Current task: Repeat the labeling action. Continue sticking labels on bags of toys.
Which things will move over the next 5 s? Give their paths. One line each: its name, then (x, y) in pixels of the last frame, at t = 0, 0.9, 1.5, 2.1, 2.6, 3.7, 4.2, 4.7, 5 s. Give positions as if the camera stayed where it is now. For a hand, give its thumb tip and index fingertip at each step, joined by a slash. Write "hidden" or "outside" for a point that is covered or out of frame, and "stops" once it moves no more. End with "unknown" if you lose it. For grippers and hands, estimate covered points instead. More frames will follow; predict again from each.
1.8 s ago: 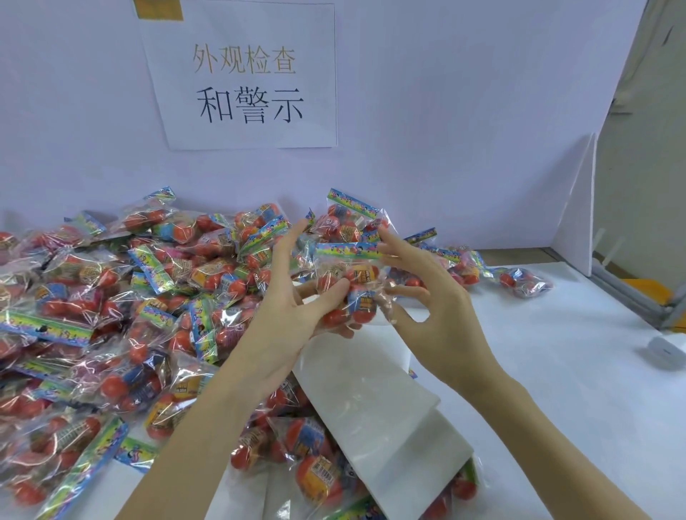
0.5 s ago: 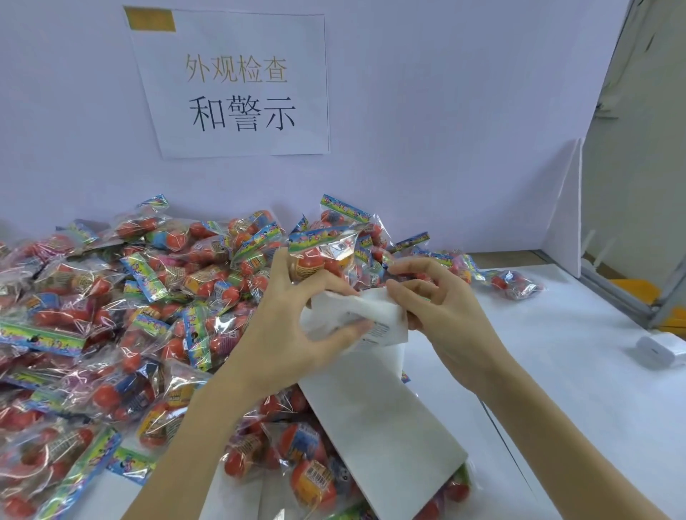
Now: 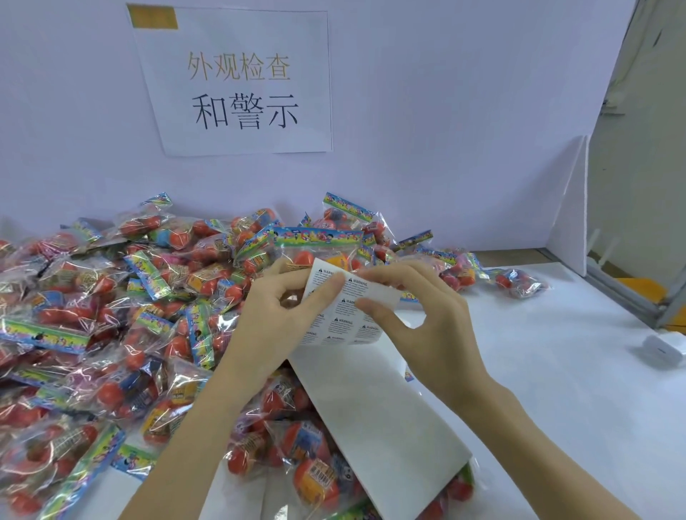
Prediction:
clear bag of toy eggs: (319, 253) (308, 258) (274, 238) (330, 262) (335, 265) (340, 264) (379, 254) hidden hidden
white warning label sheet: (364, 375) (363, 380) (379, 406) stops
small warning sticker: hidden (347, 294) (383, 266) (366, 293) (361, 296) (358, 295) (391, 283) hidden hidden
left hand: (346, 269)/(351, 283) (336, 275)/(323, 311) (291, 244)/(309, 239) (335, 278)/(354, 258) (360, 299)/(363, 264) (360, 279)/(306, 210) (312, 255)/(310, 228) (314, 266)/(340, 281) (316, 266)/(341, 286)
right hand: (365, 300)/(366, 275) (363, 305)/(358, 292) (398, 267)/(393, 263) (373, 284)/(373, 285) (371, 290)/(370, 287) (369, 284)/(363, 300) (393, 268)/(376, 280) (408, 282)/(401, 277) (413, 318)/(399, 306)

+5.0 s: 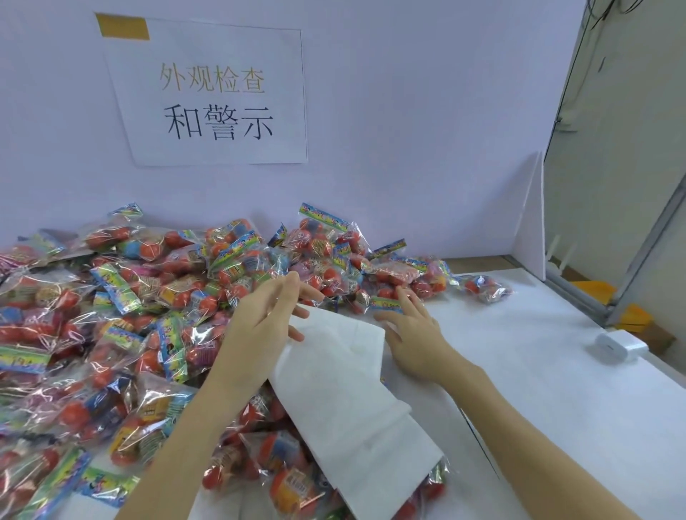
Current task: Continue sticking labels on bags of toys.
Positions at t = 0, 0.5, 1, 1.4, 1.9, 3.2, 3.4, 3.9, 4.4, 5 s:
clear bag of toy eggs: (383, 298) (387, 291) (356, 287) (358, 306) (337, 283) (357, 306) (363, 301) (327, 276) (339, 280) (332, 316)
left hand: (292, 277)/(316, 296) (309, 289)/(323, 302) (335, 304)/(326, 285) (308, 279)/(334, 290) (301, 268)/(320, 277) (349, 345)/(332, 311) (357, 328)/(343, 310) (340, 302)/(315, 307) (329, 289)/(326, 283) (309, 274)/(299, 301)
right hand: (388, 324)/(374, 314) (393, 284)/(388, 269) (394, 261)/(394, 242) (393, 261)/(374, 276) (375, 284)/(377, 312) (347, 304)/(330, 300) (352, 316)/(341, 297) (361, 282)/(351, 271) (376, 268)/(359, 276) (372, 276)/(350, 286)

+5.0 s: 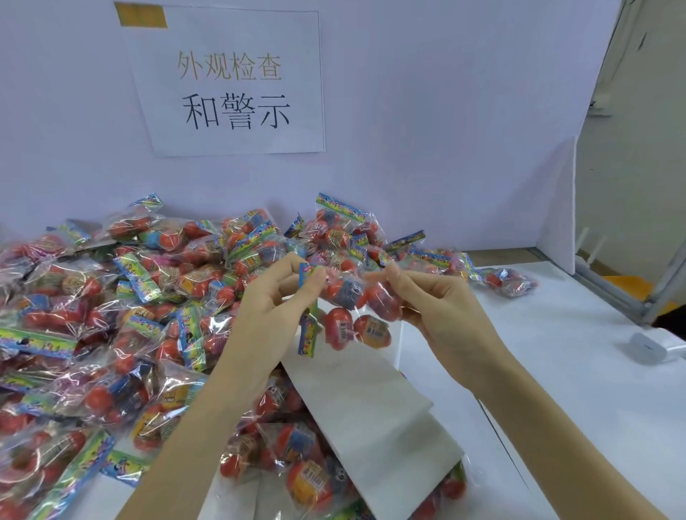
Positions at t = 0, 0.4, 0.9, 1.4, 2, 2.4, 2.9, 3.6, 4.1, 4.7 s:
clear bag of toy eggs: (349, 308) (338, 295) (351, 270) (337, 270) (310, 270) (295, 257) (289, 248) (320, 263) (327, 263) (333, 266)
white warning label sheet: (371, 407) (371, 407) (371, 407) (371, 407) (371, 407) (371, 407) (358, 382) (359, 390) (356, 392) (355, 400)
left hand: (326, 265)/(316, 292) (308, 262)/(303, 289) (310, 274)/(316, 254) (332, 281)/(311, 257) (319, 267)/(301, 270) (297, 261)/(269, 211) (299, 269)/(305, 231) (339, 332)/(328, 324) (323, 279)/(327, 329) (320, 289)/(312, 335)
right hand: (391, 268)/(368, 277) (377, 267)/(349, 300) (377, 296)/(369, 308) (391, 293)/(361, 255) (377, 291)/(358, 285) (365, 387)/(348, 309) (355, 331)/(364, 331) (407, 273)/(399, 272) (342, 316)/(347, 293) (336, 322)/(346, 313)

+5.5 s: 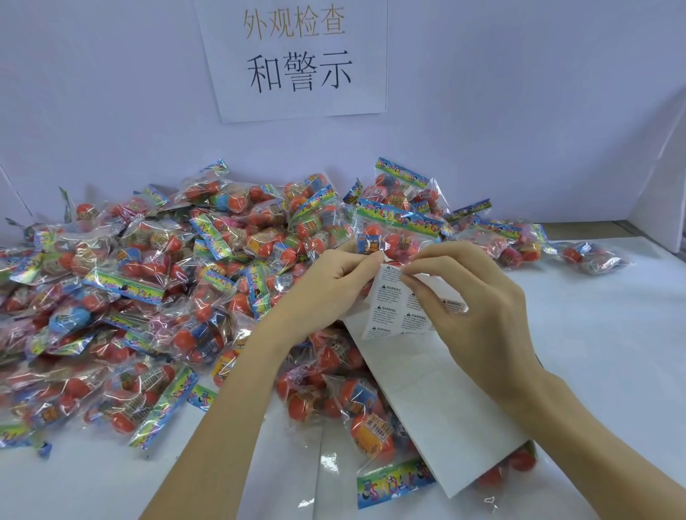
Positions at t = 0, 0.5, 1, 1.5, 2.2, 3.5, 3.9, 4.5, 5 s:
clear bag of toy eggs: (394, 234) (369, 210) (383, 231) (399, 243) (403, 236) (392, 267) (387, 266) (385, 269) (409, 237)
white warning label sheet: (423, 365) (438, 370) stops
small warning sticker: (393, 276) (454, 230) (430, 258) (416, 274) (417, 262) (423, 258) (412, 249) (412, 258) (432, 258)
left hand: (379, 256)/(374, 292) (367, 228)/(379, 258) (392, 271)/(398, 208) (409, 284)/(415, 226) (404, 257)/(392, 186) (374, 224)/(372, 256) (353, 216)/(356, 251) (357, 216)/(356, 252) (390, 236)/(362, 206)
right hand: (415, 274)/(416, 266) (474, 231)/(468, 236) (437, 251)/(438, 260) (424, 269)/(427, 273) (437, 250)/(421, 263) (437, 252)/(424, 266) (448, 237)/(414, 263) (422, 268)/(391, 278) (434, 244)/(407, 255)

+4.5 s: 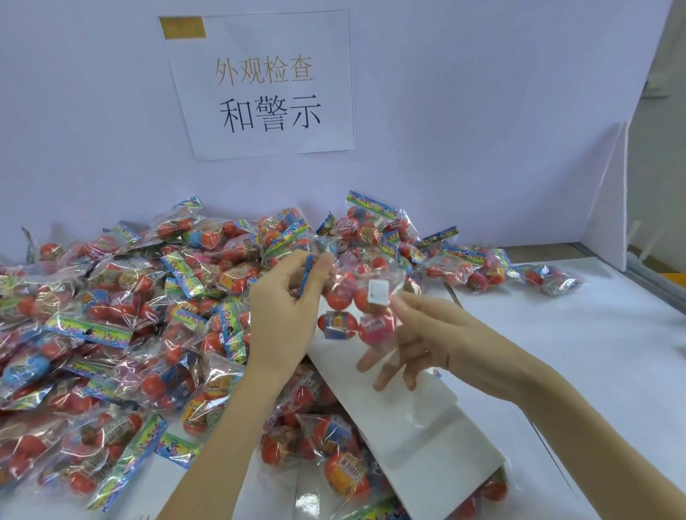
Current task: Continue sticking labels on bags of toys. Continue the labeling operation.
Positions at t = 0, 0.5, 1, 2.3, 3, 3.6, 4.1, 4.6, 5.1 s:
clear bag of toy eggs: (354, 303) (375, 272) (596, 204) hidden hidden hidden hidden hidden hidden
clear bag of toy eggs: (450, 267) (450, 267) (450, 267) (447, 282) (386, 285) (387, 290) (388, 305) (387, 305) (383, 301)
small warning sticker: (378, 292) (398, 291) hidden hidden hidden hidden hidden hidden hidden
left hand: (325, 253)/(326, 287) (357, 272)/(330, 242) (324, 251)/(349, 254) (359, 304)/(359, 305) (373, 279)/(371, 265) (367, 284)/(364, 275) (366, 272)/(363, 287) (349, 265)/(347, 269) (339, 259)/(341, 265)
right hand: (387, 302)/(359, 312) (399, 277)/(375, 289) (534, 205)/(494, 191) (434, 277)/(430, 276) (424, 260)/(404, 280) (398, 291)/(391, 282) (414, 270)/(390, 288) (441, 255)/(402, 265) (435, 256)/(400, 250)

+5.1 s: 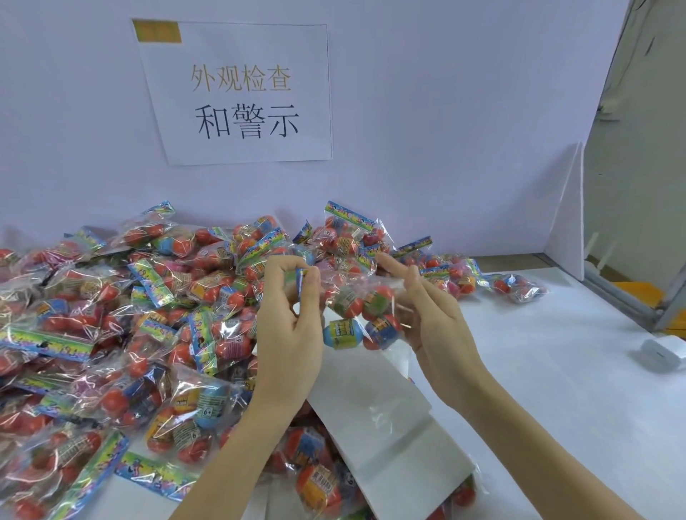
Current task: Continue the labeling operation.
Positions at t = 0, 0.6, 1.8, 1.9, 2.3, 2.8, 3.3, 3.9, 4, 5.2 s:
clear bag of toy eggs: (356, 311) (374, 335) (367, 311) (367, 309) (367, 304) (360, 288) (377, 290) (339, 285) (340, 288) (313, 256)
white warning label sheet: (378, 418) (378, 418) (378, 418) (378, 418) (378, 418) (378, 418) (378, 418) (378, 418) (378, 418) (376, 365)
left hand: (313, 269)/(316, 275) (348, 287)/(355, 295) (333, 281)/(337, 289) (331, 281)/(335, 295) (322, 279)/(334, 287) (323, 278)/(331, 269) (363, 304)/(385, 283) (330, 274)/(324, 277) (327, 276)/(324, 280) (348, 285)/(338, 259)
right hand: (408, 267)/(374, 261) (378, 292)/(365, 284) (391, 281)/(382, 287) (396, 280)/(389, 289) (402, 270)/(395, 273) (390, 284)/(393, 274) (406, 258)/(359, 299) (382, 288)/(362, 311) (387, 287)/(366, 315) (385, 304)/(400, 266)

